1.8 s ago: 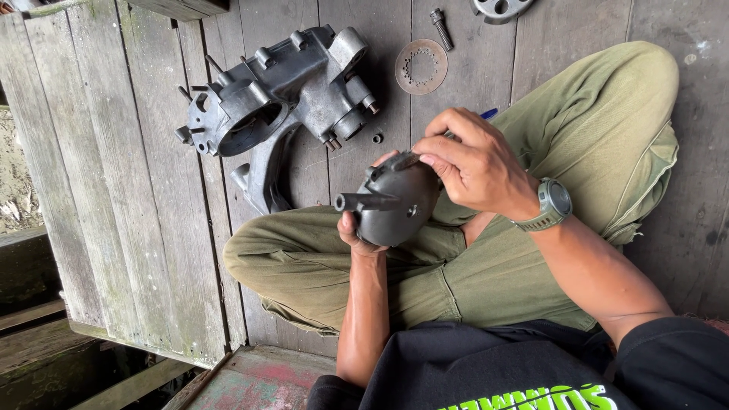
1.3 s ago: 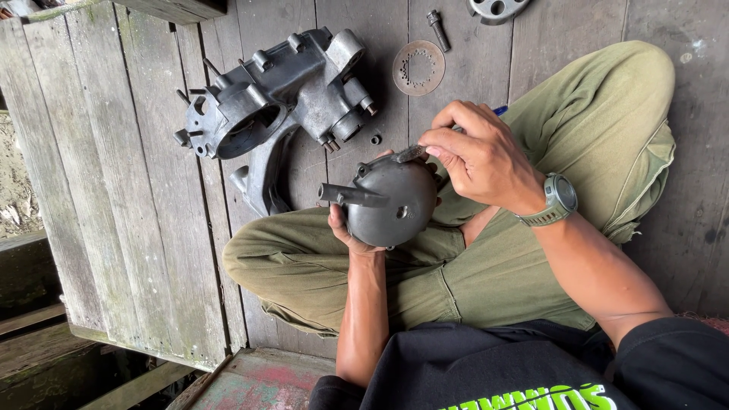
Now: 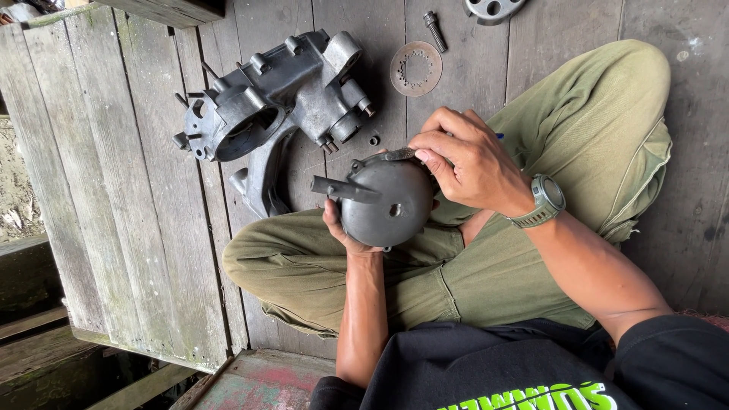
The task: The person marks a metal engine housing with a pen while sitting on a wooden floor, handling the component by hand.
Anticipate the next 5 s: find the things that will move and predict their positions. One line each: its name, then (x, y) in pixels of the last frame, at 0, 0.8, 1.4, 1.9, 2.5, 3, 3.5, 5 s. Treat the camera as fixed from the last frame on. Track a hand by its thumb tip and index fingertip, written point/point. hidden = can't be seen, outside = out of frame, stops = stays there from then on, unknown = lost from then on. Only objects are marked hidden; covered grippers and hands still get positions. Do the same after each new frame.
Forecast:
round gray metal engine cover: (385, 202) (377, 201) (369, 195) (369, 193) (368, 195) (366, 194) (362, 194) hidden
left hand: (324, 194)/(359, 162) (311, 197)/(350, 164) (310, 192)/(348, 147) (309, 195)/(353, 139) (308, 197)/(351, 140) stops
right hand: (419, 148)/(410, 154) (417, 149)/(410, 155) (418, 149)/(416, 157) (422, 151)/(421, 156) (424, 152)/(424, 160) (422, 152)/(422, 158) (419, 152)/(419, 159) (418, 150)/(414, 159)

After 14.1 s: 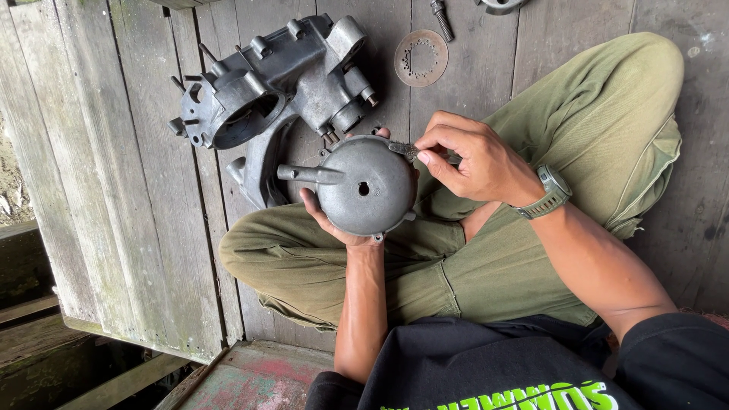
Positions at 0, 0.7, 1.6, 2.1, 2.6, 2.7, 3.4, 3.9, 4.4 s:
pen with blue end: (444, 155) (441, 161) (442, 166) (439, 173) (434, 173) (431, 174) (439, 152) (434, 152) (428, 153)
right hand: (422, 151)/(420, 157) (419, 162)/(415, 165) (420, 167)/(416, 172) (416, 176)/(412, 182) (411, 176)/(405, 181) (406, 180)/(402, 184) (416, 166)/(413, 170) (413, 167)/(409, 172) (409, 170)/(406, 174)

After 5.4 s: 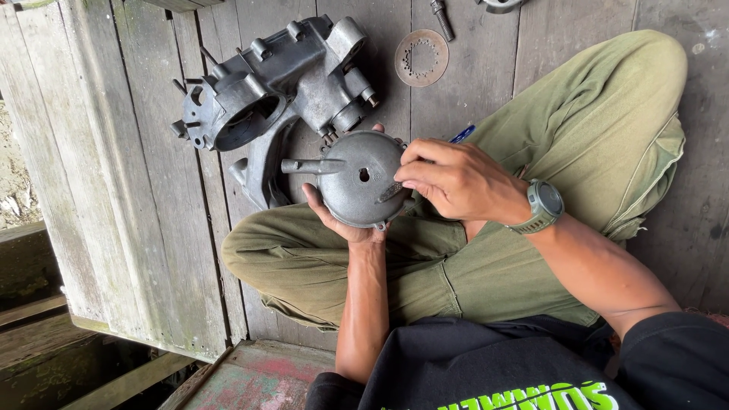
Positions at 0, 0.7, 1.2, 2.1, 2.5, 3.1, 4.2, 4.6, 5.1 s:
pen with blue end: (425, 163) (431, 151) (424, 154) (422, 161) (423, 160) (436, 137) (410, 173) (412, 166) (409, 187)
left hand: (305, 189)/(345, 136) (304, 185)/(349, 131) (310, 174)/(338, 133) (310, 177)/(343, 136) (312, 175)/(346, 136) (313, 174)/(348, 134) (295, 179)/(337, 129) (301, 176)/(342, 121) (304, 171)/(355, 114)
right hand: (406, 176)/(401, 182) (414, 163)/(404, 166) (409, 166)/(400, 171) (409, 176)/(400, 182) (410, 177)/(401, 182) (419, 157)/(415, 163) (390, 188)/(384, 191) (390, 179)/(381, 176) (386, 190)/(376, 185)

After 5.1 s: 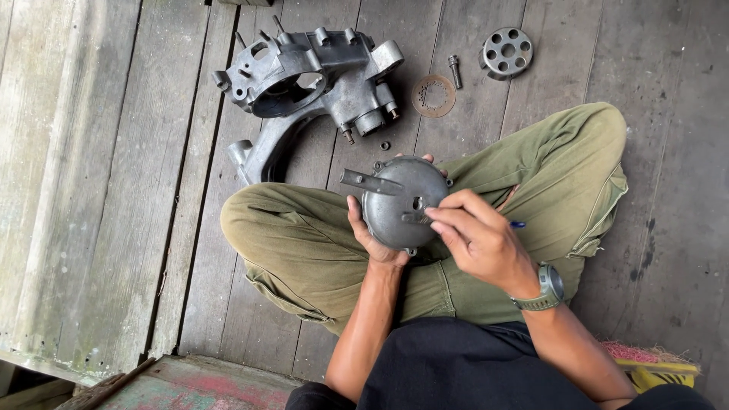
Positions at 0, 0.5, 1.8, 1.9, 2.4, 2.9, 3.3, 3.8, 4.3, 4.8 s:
round gray metal engine cover: (402, 203) (412, 205) (418, 209) (420, 209) (418, 206) (416, 207) stops
pen with blue end: (458, 221) (454, 213) (459, 199) (464, 198) (456, 198) (452, 198) (453, 196) (449, 195) (443, 197) (440, 200)
left hand: (348, 196)/(399, 153) (364, 199)/(411, 155) (370, 202)/(405, 157) (372, 202)/(407, 156) (373, 204)/(401, 157) (369, 206)/(397, 156) (363, 217)/(396, 154) (364, 229)/(398, 155) stops
right hand: (435, 221)/(426, 216) (437, 219)/(431, 215) (449, 200)/(441, 199) (452, 199)/(443, 198) (446, 199)/(436, 197) (442, 200)/(432, 197) (442, 202)/(434, 197) (438, 208)/(429, 205) (436, 209)/(425, 205) (434, 212)/(425, 210)

